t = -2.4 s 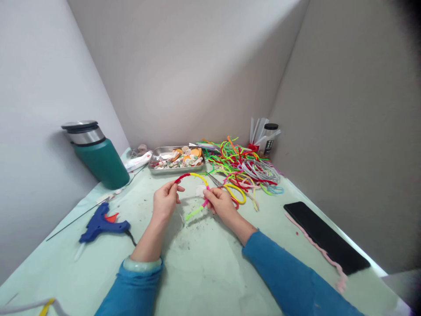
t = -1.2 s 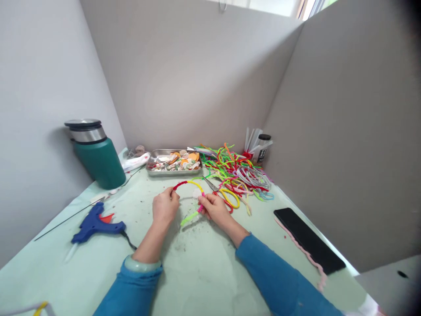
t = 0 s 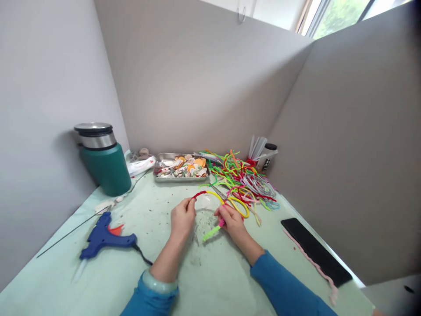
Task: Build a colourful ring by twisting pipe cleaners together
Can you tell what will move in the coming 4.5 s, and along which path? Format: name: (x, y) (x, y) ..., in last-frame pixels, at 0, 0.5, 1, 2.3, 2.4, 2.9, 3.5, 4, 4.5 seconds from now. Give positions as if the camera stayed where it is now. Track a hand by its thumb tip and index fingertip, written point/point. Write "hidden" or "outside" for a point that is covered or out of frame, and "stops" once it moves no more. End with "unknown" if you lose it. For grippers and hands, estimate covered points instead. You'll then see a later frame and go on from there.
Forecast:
headband wrapped in colourful pipe cleaners: (214, 195) (213, 196) (213, 206) (213, 209) stops
long pale pink pipe cleaner: hidden hidden hidden hidden hidden hidden (232, 165) (231, 155) (239, 124)
short pale pink pipe cleaner: hidden hidden hidden (269, 197) (270, 194) (246, 192) (243, 199) (241, 206) (241, 206)
right hand: (219, 206)/(216, 215) (219, 206)/(212, 211) (235, 200)/(232, 199) (288, 202)/(285, 206) (289, 200)/(286, 203) (257, 196)/(253, 197) (223, 173)/(221, 174) (231, 143)/(230, 150) (261, 98)/(257, 103)

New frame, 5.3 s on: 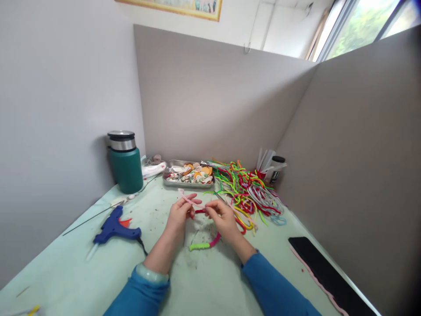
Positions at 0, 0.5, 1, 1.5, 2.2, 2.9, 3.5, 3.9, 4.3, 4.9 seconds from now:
headband wrapped in colourful pipe cleaners: (214, 219) (215, 221) (214, 222) (214, 223) (215, 223) (219, 224) stops
long pale pink pipe cleaner: (188, 200) (174, 193) (176, 195) (167, 205) (166, 203) (215, 195) (222, 201) (198, 197) (178, 206) (173, 212)
left hand: (194, 201)/(197, 195) (185, 195)/(187, 194) (202, 205)/(201, 210) (201, 204)/(200, 209) (201, 205)/(200, 209) (211, 217)/(212, 226) (207, 213)/(208, 220) (183, 202)/(186, 198) (205, 215)/(208, 212) (198, 209)/(198, 210)
right hand: (208, 207)/(206, 208) (208, 210)/(206, 211) (207, 211)/(204, 211) (205, 213)/(204, 213) (206, 211)/(206, 214) (212, 204)/(205, 208) (239, 191)/(235, 193) (231, 194)/(228, 198) (211, 204)/(210, 210) (214, 204)/(215, 208)

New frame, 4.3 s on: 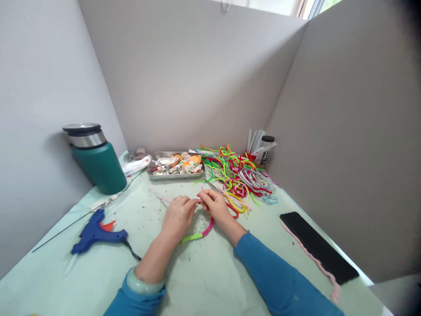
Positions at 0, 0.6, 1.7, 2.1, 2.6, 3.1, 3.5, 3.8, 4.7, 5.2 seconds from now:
long pale pink pipe cleaner: (166, 201) (161, 208) (146, 213) (141, 212) (144, 199) (151, 198) (144, 202) (143, 203) (163, 190) (161, 192)
left hand: (196, 205)/(199, 202) (188, 201)/(189, 201) (184, 198)/(187, 197) (179, 198)/(183, 196) (180, 199)/(185, 197) (187, 203)/(191, 200) (185, 202)/(188, 202) (184, 203)/(187, 199) (188, 204)/(195, 196) (189, 200)/(189, 203)
right hand: (201, 193)/(201, 200) (204, 193)/(205, 198) (201, 202)/(200, 199) (204, 201)/(202, 202) (205, 198)/(202, 198) (205, 198)/(203, 198) (203, 199)/(202, 199) (205, 198)/(203, 199) (196, 206)/(194, 207) (197, 204)/(197, 207)

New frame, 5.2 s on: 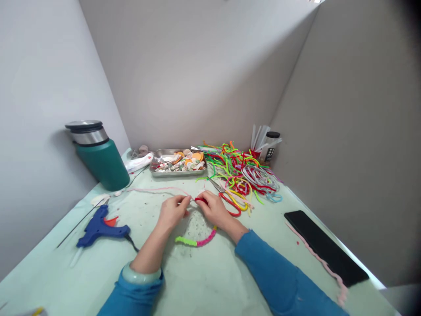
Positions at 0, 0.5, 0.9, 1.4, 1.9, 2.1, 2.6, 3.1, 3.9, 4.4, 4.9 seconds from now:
long pale pink pipe cleaner: (162, 189) (195, 175) (217, 172) (223, 171) (220, 168) (220, 166) (223, 164) (223, 165) (214, 181) (216, 219) (236, 218)
left hand: (190, 196)/(190, 200) (194, 200)/(196, 198) (195, 203)/(198, 202) (195, 206)/(197, 204) (194, 203)/(196, 209) (193, 204)/(196, 210) (191, 202)/(195, 201) (191, 203)/(194, 208) (188, 202)/(191, 208) (191, 202)/(192, 204) (190, 205)/(192, 204)
right hand: (198, 201)/(197, 204) (208, 189)/(206, 193) (197, 196)/(197, 200) (200, 194)/(199, 199) (200, 196)/(199, 201) (199, 197)/(198, 201) (198, 200)/(196, 202) (198, 201)/(196, 203) (194, 210)/(194, 211) (195, 211)/(195, 213) (196, 205)/(194, 203)

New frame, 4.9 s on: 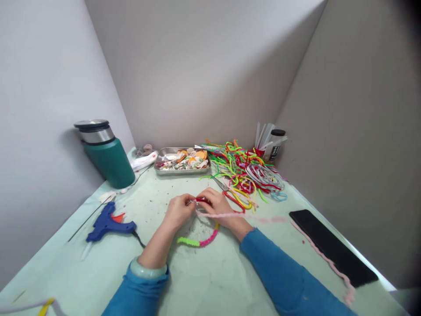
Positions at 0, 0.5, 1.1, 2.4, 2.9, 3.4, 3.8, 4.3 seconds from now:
headband wrapped in colourful pipe cleaners: (216, 224) (219, 226) (218, 226) (220, 226) (225, 227) (236, 217) (233, 217) (229, 226)
long pale pink pipe cleaner: (240, 216) (221, 252) (242, 245) (229, 257) (199, 245) (170, 239) (187, 242) (167, 174)
left hand: (194, 203)/(196, 202) (196, 203)/(197, 203) (198, 204)/(197, 207) (198, 198)/(198, 199) (199, 199)/(196, 198) (194, 198)/(193, 198) (195, 195)/(194, 197) (197, 195)/(200, 192)
right hand: (200, 203)/(198, 201) (201, 202)/(198, 202) (201, 202)/(198, 203) (203, 199)/(202, 203) (201, 204)/(200, 207) (212, 195)/(212, 197) (211, 194)/(211, 196) (203, 204)/(203, 207)

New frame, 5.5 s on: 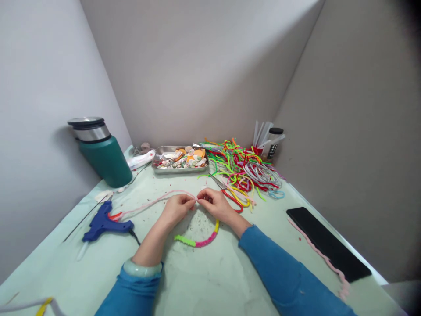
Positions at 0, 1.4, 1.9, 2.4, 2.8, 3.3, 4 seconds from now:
long pale pink pipe cleaner: (157, 200) (161, 189) (162, 189) (167, 187) (167, 185) (173, 183) (165, 183)

